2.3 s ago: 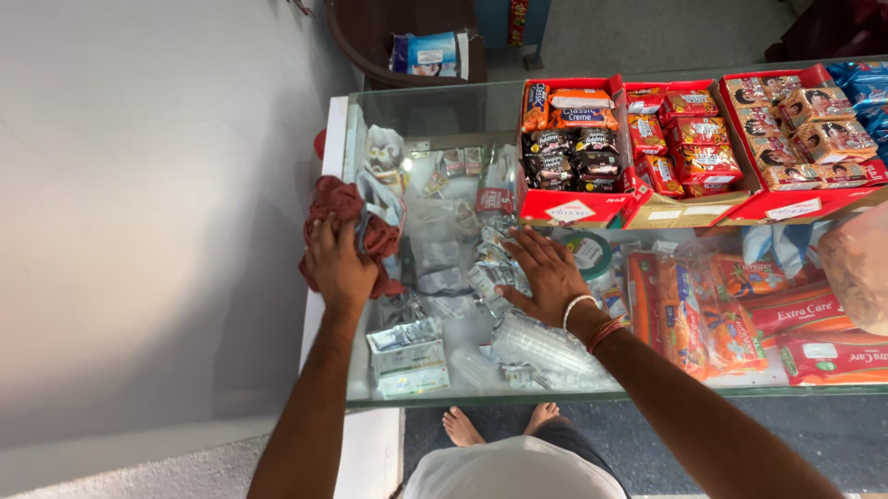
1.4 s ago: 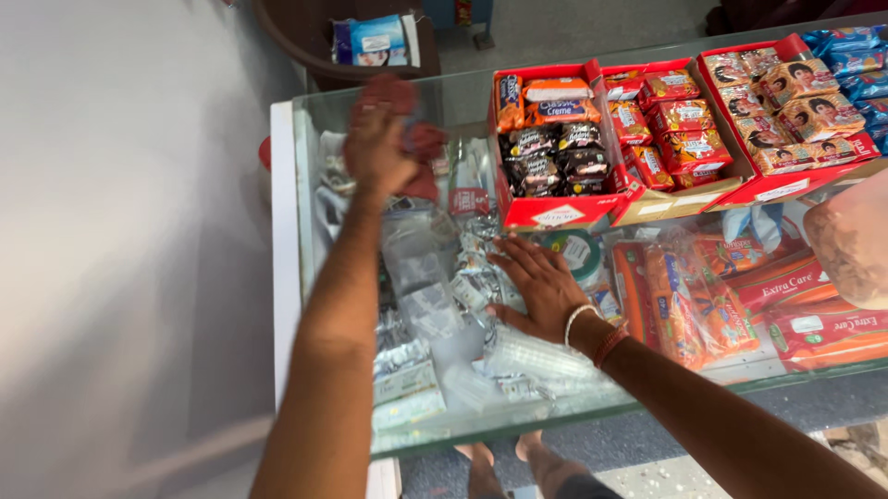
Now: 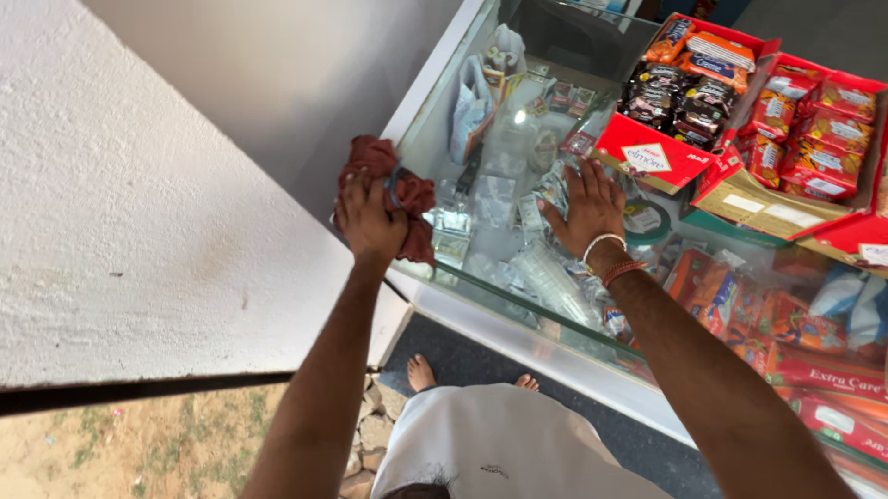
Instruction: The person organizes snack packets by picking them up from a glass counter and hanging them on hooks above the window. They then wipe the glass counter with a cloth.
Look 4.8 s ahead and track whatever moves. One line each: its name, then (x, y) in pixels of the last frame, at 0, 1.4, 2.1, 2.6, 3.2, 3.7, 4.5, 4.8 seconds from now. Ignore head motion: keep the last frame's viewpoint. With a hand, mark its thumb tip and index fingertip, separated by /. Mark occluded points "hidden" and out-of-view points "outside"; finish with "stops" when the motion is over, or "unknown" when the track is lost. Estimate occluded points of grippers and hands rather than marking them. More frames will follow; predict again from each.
dark red cloth: (386, 197) (404, 187) (539, 241) (477, 109) (542, 134) (526, 37) (440, 167) (490, 203)
left hand: (394, 211)/(380, 176) (407, 203)/(396, 160) (527, 262)/(539, 222) (477, 124)/(491, 85) (531, 151)/(549, 116) (527, 55)/(543, 18) (430, 189)/(449, 160) (481, 233)/(500, 201)
right hand: (543, 204)/(570, 168) (553, 192)/(581, 154) (575, 205)/(590, 179) (632, 213)/(660, 177) (637, 207)/(660, 173) (642, 210)/(666, 177) (624, 207)/(645, 175) (628, 204)/(642, 179)

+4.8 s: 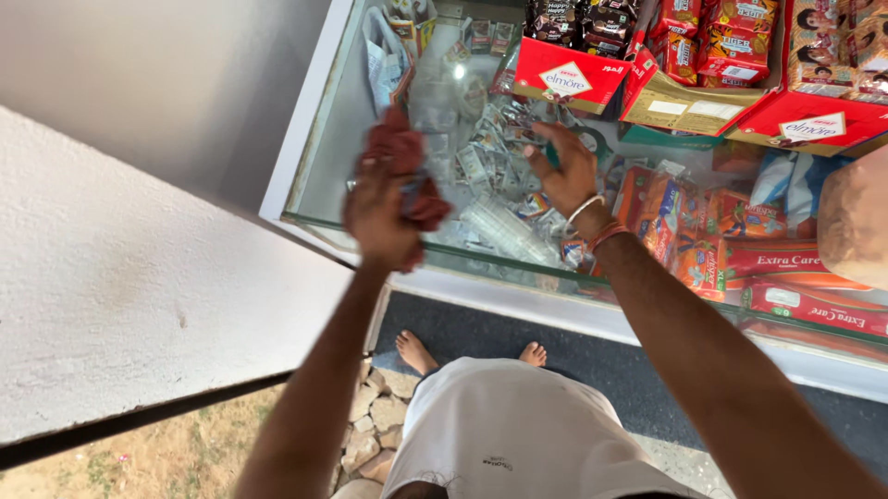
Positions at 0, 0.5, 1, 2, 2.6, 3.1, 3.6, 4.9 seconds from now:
dark red cloth: (400, 180) (483, 236) (360, 247) (562, 246) (469, 183) (571, 170) (459, 184) (335, 237)
left hand: (400, 212)/(408, 175) (483, 265)/(486, 224) (347, 289)/(353, 242) (528, 277)/(558, 226) (500, 230)/(472, 151) (590, 221)/(607, 141) (436, 241)/(450, 185) (332, 262)/(337, 235)
right hand: (528, 151)/(536, 125) (456, 236)/(459, 199) (321, 301)/(322, 214) (538, 260)/(568, 179) (457, 168)/(456, 126) (578, 153)/(601, 115) (434, 211)/(464, 143) (357, 274)/(346, 266)

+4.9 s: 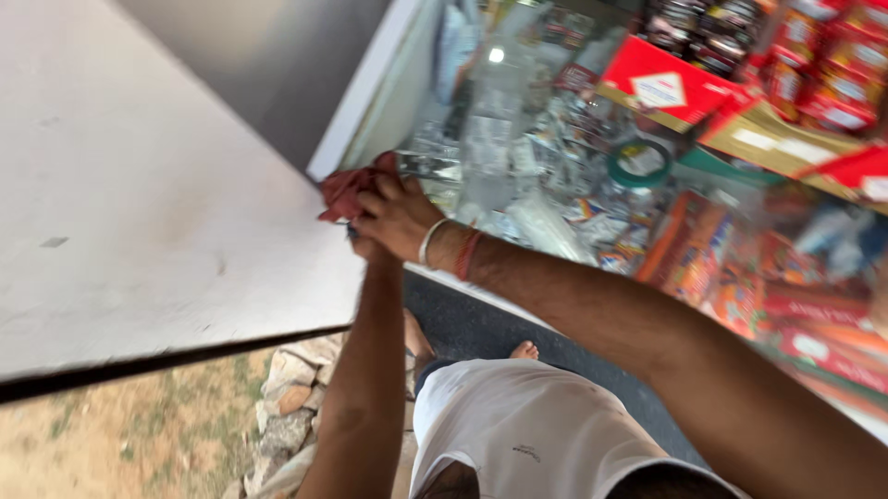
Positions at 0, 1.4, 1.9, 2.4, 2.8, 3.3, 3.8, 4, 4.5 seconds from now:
dark red cloth: (358, 191) (505, 270) (371, 213) (452, 240) (474, 263) (335, 193) (529, 302) (416, 258) (538, 303)
left hand: (349, 215)/(360, 188) (442, 214)/(426, 221) (336, 191)/(356, 201) (487, 216)/(468, 198) (446, 205)/(430, 195) (331, 195)/(343, 188) (473, 225)/(450, 214) (418, 220)/(398, 211) (575, 305)/(538, 278)
right hand: (374, 239)/(365, 228) (467, 214)/(465, 160) (469, 210)/(463, 155) (465, 202)/(450, 171) (479, 235)/(465, 189) (484, 233)/(471, 189) (489, 224)/(475, 196) (522, 242)/(513, 212) (615, 234)/(593, 209)

